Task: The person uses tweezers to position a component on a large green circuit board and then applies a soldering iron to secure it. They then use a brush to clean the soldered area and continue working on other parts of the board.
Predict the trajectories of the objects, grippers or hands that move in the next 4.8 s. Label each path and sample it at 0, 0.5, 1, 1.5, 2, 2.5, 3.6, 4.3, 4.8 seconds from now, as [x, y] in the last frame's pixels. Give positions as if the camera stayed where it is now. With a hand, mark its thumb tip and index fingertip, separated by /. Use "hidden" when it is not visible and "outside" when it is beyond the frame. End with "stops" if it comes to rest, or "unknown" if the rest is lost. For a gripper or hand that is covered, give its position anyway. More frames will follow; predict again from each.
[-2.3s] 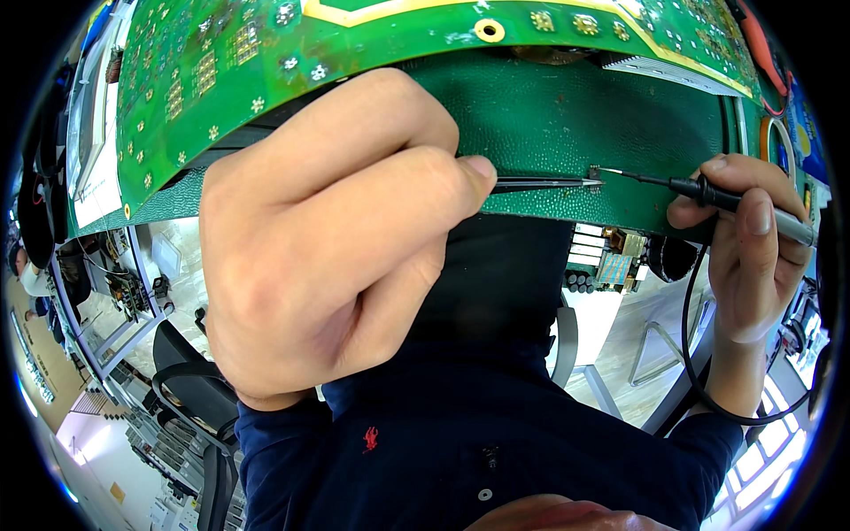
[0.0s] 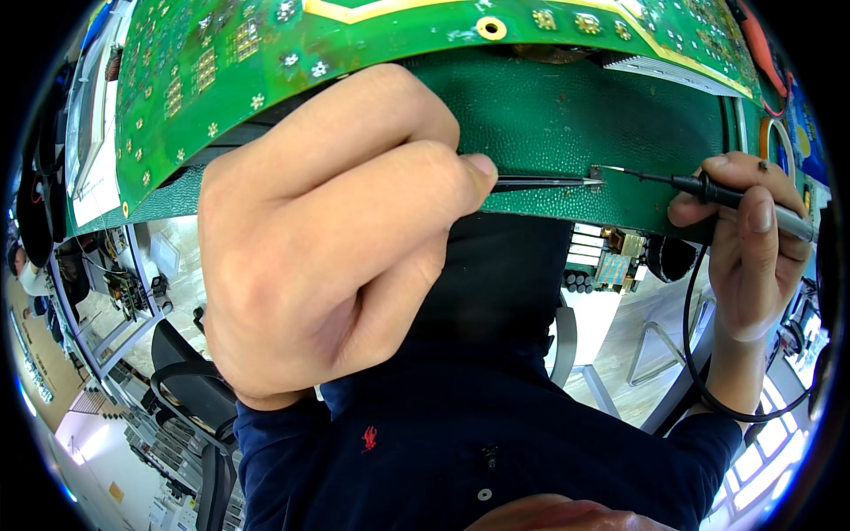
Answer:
left hand: [418, 202]/[453, 178] [417, 202]/[452, 178] [416, 200]/[450, 176] [412, 199]/[448, 175] [417, 200]/[452, 176] [412, 200]/[455, 175] [436, 200]/[467, 169] [433, 204]/[465, 168] [426, 211]/[453, 179]

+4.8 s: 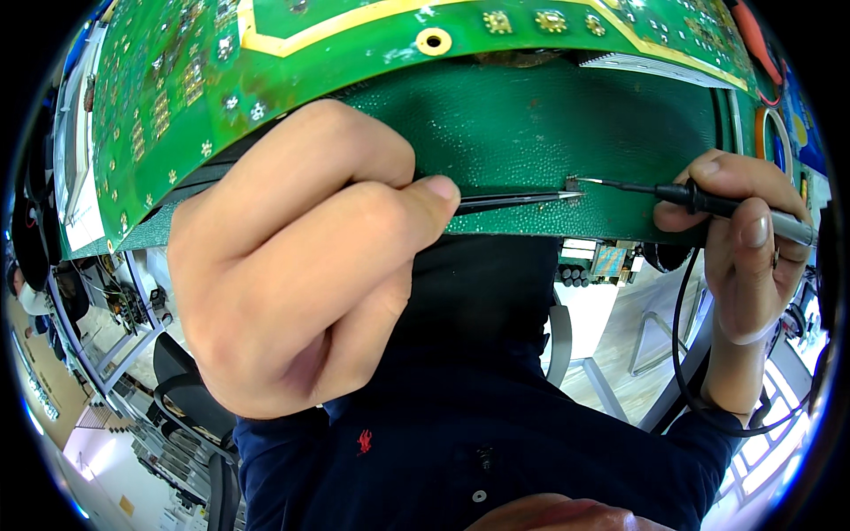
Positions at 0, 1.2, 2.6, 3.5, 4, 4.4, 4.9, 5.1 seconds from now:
right hand: [749, 212]/[693, 164] [746, 218]/[691, 169] [731, 220]/[687, 180] [735, 210]/[689, 170] [736, 202]/[689, 169] [746, 188]/[693, 159] [747, 189]/[691, 155] [752, 191]/[692, 157]

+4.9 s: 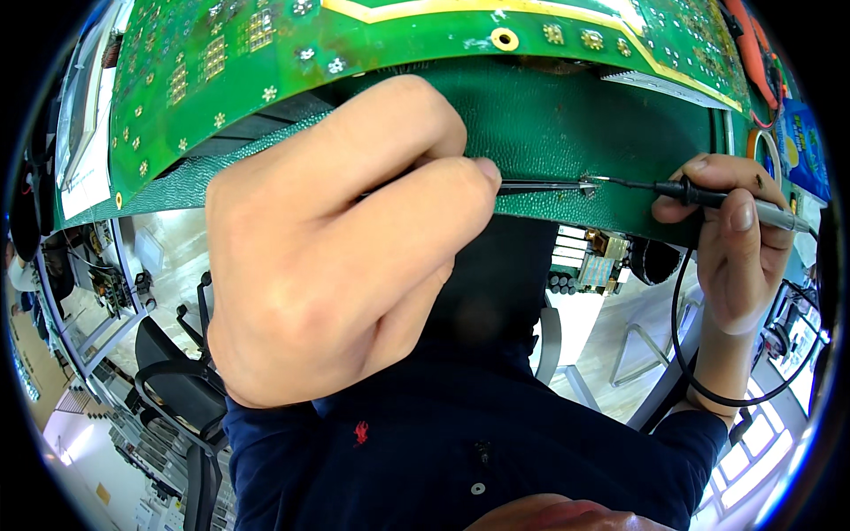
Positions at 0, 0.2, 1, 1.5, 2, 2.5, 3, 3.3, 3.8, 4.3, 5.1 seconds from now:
black tweezers: [513, 187] [516, 186] [514, 188] [515, 188] [514, 187] [513, 186] [519, 185] [519, 177] [507, 146] [430, 151] [415, 157]
soldering iron with gray handle: [701, 196] [706, 200] [704, 197] [703, 198] [703, 200] [713, 182] hidden [784, 157] hidden hidden hidden
small black chip: [587, 186] [590, 186] [588, 187] [588, 185] [589, 186] [589, 186] [588, 184] [588, 178] [583, 183] [583, 183] [710, 169]
right hand: [738, 195]/[689, 165] [743, 198]/[691, 167] [744, 198]/[697, 163] [737, 201]/[694, 166] [735, 207]/[690, 168] [749, 192]/[701, 148] unknown

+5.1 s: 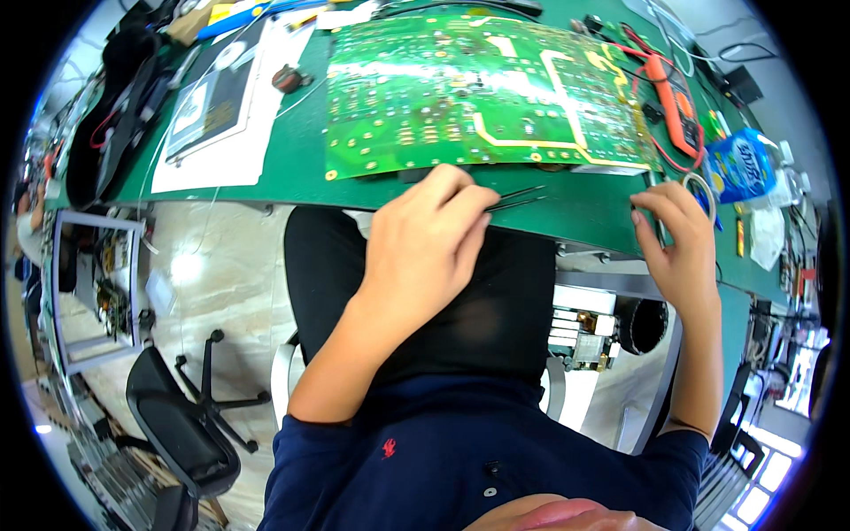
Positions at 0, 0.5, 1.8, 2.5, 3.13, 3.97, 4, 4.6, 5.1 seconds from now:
black tweezers: [503, 202] [509, 202] [287, 110] [312, 111] [308, 109] [315, 103] stops
small black chip: [634, 206] [565, 63] hidden hidden hidden hidden hidden hidden hidden
left hand: [477, 216]/[489, 200] [480, 218]/[493, 202] [285, 125]/[277, 101] [317, 127]/[310, 114] [314, 127]/[308, 113] [335, 163]/[326, 125] [338, 172]/[327, 128] [349, 188]/[314, 124] [337, 163]/[306, 102]
right hand: [645, 217]/[646, 204] [581, 75]/[578, 67] [534, 267]/[551, 248] [546, 265]/[562, 231] [535, 149]/[566, 163] [664, 150]/[659, 145] [665, 151]/[660, 145] [696, 156]/[696, 148] [527, 15]/[540, 28]

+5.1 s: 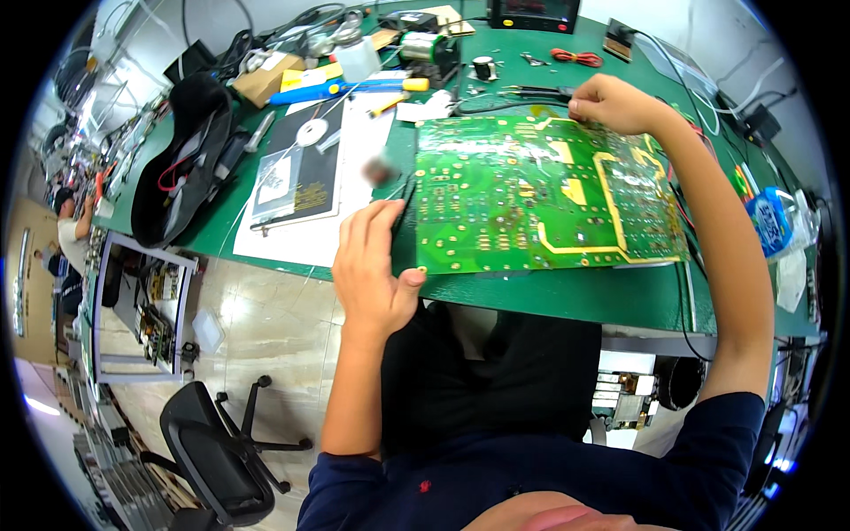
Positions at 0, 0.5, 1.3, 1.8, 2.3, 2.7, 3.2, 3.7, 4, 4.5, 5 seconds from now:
large green circuit board: [551, 190] [558, 190] [545, 226] [535, 219] [540, 197] stops
blue-handled toothbrush: hidden hidden [634, 134] [626, 106] [482, 9] [397, 19] [399, 25] [403, 22] [404, 22] [402, 23] [512, 64]
left hand: [436, 270]/[395, 202] [455, 274]/[407, 213] [468, 294]/[405, 232] [462, 290]/[402, 229] [450, 286]/[402, 228] [455, 286]/[413, 227] stops
right hand: [573, 108]/[583, 117] [558, 113]/[586, 136] [655, 114]/[652, 112] [637, 123]/[653, 126] [517, 19]/[514, 14] [413, 17]/[395, 11] [408, 33]/[399, 29] [409, 22]/[397, 17] [410, 21]/[408, 16] [411, 19]/[400, 16] [509, 9]/outside

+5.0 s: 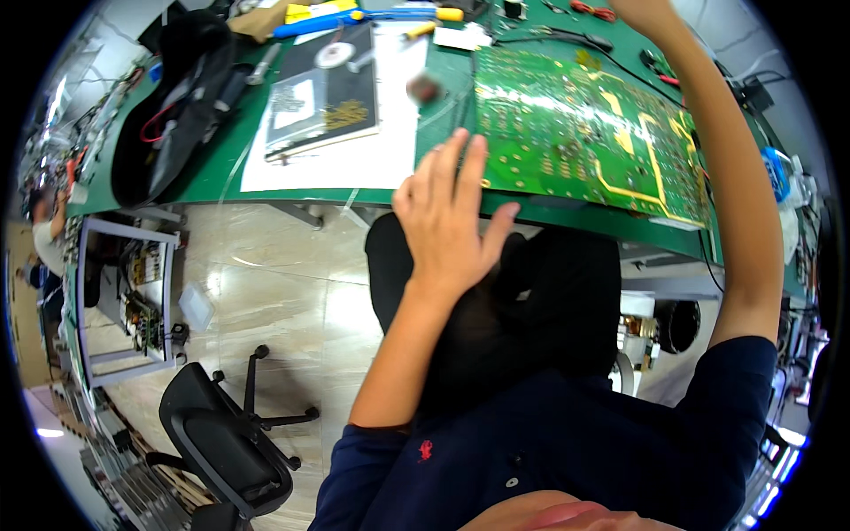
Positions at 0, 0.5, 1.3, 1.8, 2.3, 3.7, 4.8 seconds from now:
blue-handled toothbrush: [576, 6] [702, 123] [654, 111] stops
left hand: [521, 204]/[488, 135] [518, 202]/[479, 137] [520, 214]/[463, 151] [521, 213]/[469, 150] [522, 208]/[477, 141] [523, 203]/[489, 138] unknown
right hand: outside [726, 158]/[718, 134] [692, 137]/[684, 120] [695, 150]/[683, 132] stops

